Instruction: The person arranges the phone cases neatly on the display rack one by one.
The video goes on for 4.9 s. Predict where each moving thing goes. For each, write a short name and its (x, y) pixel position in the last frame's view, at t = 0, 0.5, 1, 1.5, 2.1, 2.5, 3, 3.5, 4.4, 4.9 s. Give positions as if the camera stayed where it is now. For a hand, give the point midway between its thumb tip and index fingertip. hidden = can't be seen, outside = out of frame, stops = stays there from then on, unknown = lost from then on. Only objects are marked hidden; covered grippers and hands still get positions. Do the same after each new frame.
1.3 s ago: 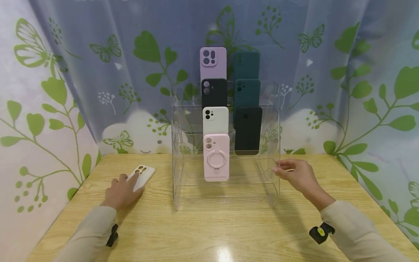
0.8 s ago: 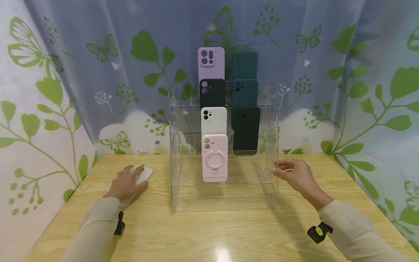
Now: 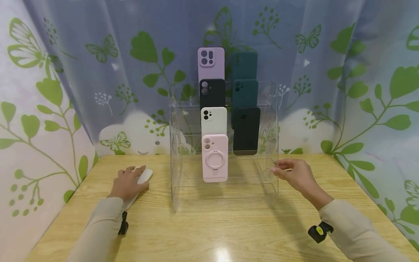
cream white phone case: (136, 186) (132, 177) (127, 163) (133, 147) (192, 149) (238, 155) (249, 153) stops
left hand: (150, 171) (146, 160) (138, 144) (147, 128) (203, 131) (242, 140) (252, 135) (253, 141) stops

